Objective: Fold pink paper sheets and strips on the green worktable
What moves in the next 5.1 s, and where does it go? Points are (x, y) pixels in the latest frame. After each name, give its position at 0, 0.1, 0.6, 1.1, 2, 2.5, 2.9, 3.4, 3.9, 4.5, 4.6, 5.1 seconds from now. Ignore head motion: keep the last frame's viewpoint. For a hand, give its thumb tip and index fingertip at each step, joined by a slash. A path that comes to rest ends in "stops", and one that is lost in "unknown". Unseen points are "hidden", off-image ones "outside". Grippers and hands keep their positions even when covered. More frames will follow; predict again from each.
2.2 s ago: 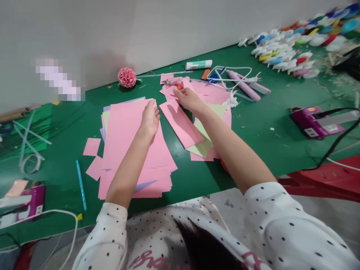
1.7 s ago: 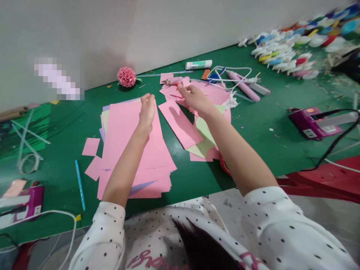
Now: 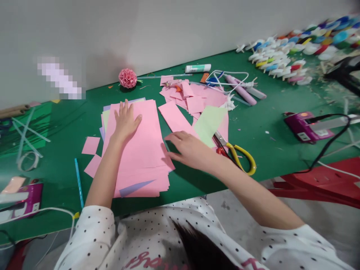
pink paper sheet: (137, 135) (137, 135) (135, 135) (134, 137) (124, 111) (135, 121) (142, 120) (146, 125) (141, 131) (143, 138) (144, 140) (143, 142)
left hand: (141, 115)/(135, 103) (136, 117)/(128, 105) (132, 122)/(124, 112) (130, 127)/(130, 121) (101, 97)/(105, 93) (119, 97)/(120, 96) (129, 98)/(123, 97) (123, 102)/(125, 106) (130, 124)/(133, 132) (140, 130)/(135, 138) (136, 127)/(135, 136) (134, 126)/(134, 132)
right hand: (167, 152)/(163, 140) (148, 165)/(145, 140) (138, 167)/(131, 135) (138, 162)/(132, 135) (140, 129)/(149, 109) (147, 122)/(134, 128) (144, 122)/(143, 116) (143, 122)/(140, 127) (139, 129)/(138, 134) (141, 130)/(142, 131) (140, 132)/(141, 132) (137, 136)/(139, 133)

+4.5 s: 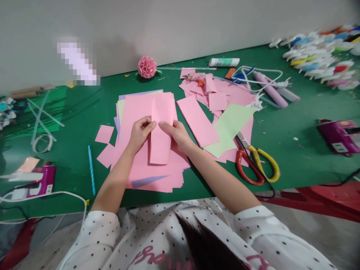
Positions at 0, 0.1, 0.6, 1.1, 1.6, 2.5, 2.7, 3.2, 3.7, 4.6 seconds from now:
pink paper sheet: (161, 130) (161, 132) (161, 134) (159, 138) (164, 145) (166, 147) (166, 146) (166, 147) (166, 148) (163, 148)
left hand: (158, 121)/(151, 129) (154, 118)/(150, 128) (152, 117)/(150, 123) (150, 115)/(148, 123) (156, 119)/(152, 126) (151, 118)/(151, 115) (151, 119)/(151, 116) (152, 119)/(151, 117) (151, 118)/(150, 117) (152, 118)/(149, 125)
right hand: (159, 122)/(158, 123) (158, 124)/(157, 124) (155, 127)/(155, 124) (153, 130)/(153, 128) (159, 122)/(160, 124) (158, 124)/(155, 124) (158, 124)/(156, 125) (159, 125)/(156, 126) stops

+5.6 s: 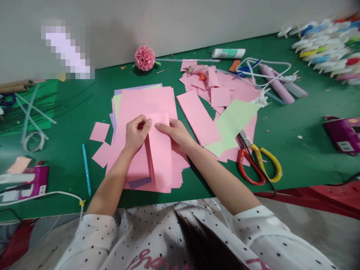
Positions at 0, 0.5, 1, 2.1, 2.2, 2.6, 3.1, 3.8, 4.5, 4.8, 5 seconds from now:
pink paper sheet: (160, 149) (161, 149) (161, 148) (161, 148) (161, 148) (161, 148) (162, 148) (162, 148) (161, 141) stops
left hand: (153, 119)/(144, 131) (155, 119)/(145, 131) (150, 116)/(146, 130) (150, 116)/(148, 121) (151, 116)/(149, 121) (151, 117)/(149, 118) (151, 116)/(150, 112) (151, 116)/(148, 120) (147, 115)/(140, 124) stops
right hand: (154, 124)/(153, 124) (155, 124)/(154, 124) (156, 123)/(154, 123) (155, 123)/(154, 123) (155, 123)/(154, 123) (156, 123)/(154, 122) (155, 123)/(154, 123) (156, 123)/(155, 123) (160, 116)/(166, 124) stops

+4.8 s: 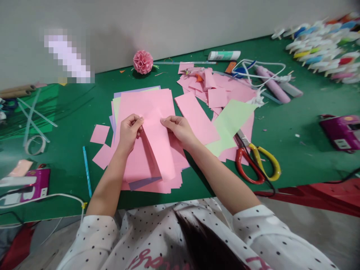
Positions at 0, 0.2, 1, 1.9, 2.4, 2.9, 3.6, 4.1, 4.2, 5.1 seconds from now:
pink paper sheet: (159, 142) (159, 143) (163, 146) (162, 139) (160, 134) (161, 135) (158, 129) (158, 126) (158, 125) (155, 122)
left hand: (146, 117)/(140, 126) (149, 119)/(142, 127) (154, 121)/(147, 130) (146, 115)/(142, 125) (148, 117)/(144, 125) (147, 116)/(144, 127) (149, 116)/(144, 129) (149, 116)/(146, 129) (150, 116)/(147, 130) (151, 117)/(147, 132)
right hand: (159, 119)/(164, 126) (161, 117)/(165, 124) (164, 113)/(169, 122) (159, 119)/(164, 126) (163, 115)/(166, 127) stops

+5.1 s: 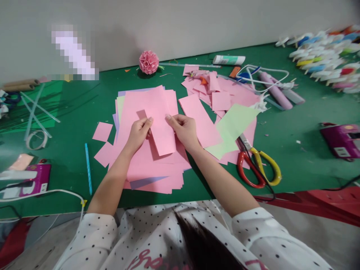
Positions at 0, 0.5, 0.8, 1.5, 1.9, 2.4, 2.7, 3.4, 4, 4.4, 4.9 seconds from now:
pink paper sheet: (159, 121) (157, 117) (156, 114) (150, 112) (149, 109) (146, 111) (144, 112) (137, 105) (143, 110) (148, 113) (152, 113)
left hand: (155, 116)/(150, 131) (152, 115)/(149, 130) (158, 119)/(151, 132) (151, 114)/(144, 127) (148, 112)/(141, 127) (144, 111)/(141, 124) (141, 109)/(137, 123) (148, 114)/(146, 112) (156, 121)/(152, 115) (159, 125)/(156, 121) (156, 119)/(155, 121)
right hand: (165, 115)/(168, 126) (163, 117)/(170, 128) (165, 116)/(169, 127) (163, 119)/(166, 128) (161, 121)/(166, 129) (160, 123)/(167, 130) (160, 125)/(164, 128) (158, 128)/(164, 132) (159, 125)/(167, 134) (163, 128)/(168, 136) (165, 125)/(169, 134)

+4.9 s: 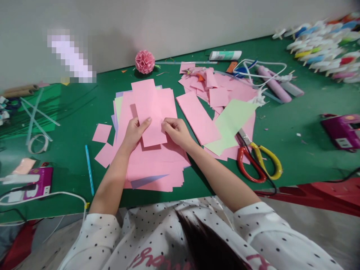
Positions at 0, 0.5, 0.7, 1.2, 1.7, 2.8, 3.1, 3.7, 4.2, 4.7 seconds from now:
pink paper sheet: (149, 113) (149, 118) (150, 119) (154, 123) (156, 127) (156, 133) (156, 133) (157, 136) (155, 138) (155, 140)
left hand: (153, 119)/(154, 120) (149, 115)/(149, 119) (150, 117)/(151, 119) (153, 119)/(152, 121) (152, 118)/(152, 122) (151, 119)/(147, 122) (151, 119)/(146, 122) stops
right hand: (163, 125)/(167, 133) (161, 124)/(167, 133) (161, 121)/(168, 131) (163, 119)/(171, 129) (163, 118)/(173, 128) (164, 118)/(172, 130) (165, 117)/(173, 130) (165, 117)/(174, 130) (163, 118)/(173, 132) (162, 119)/(173, 133)

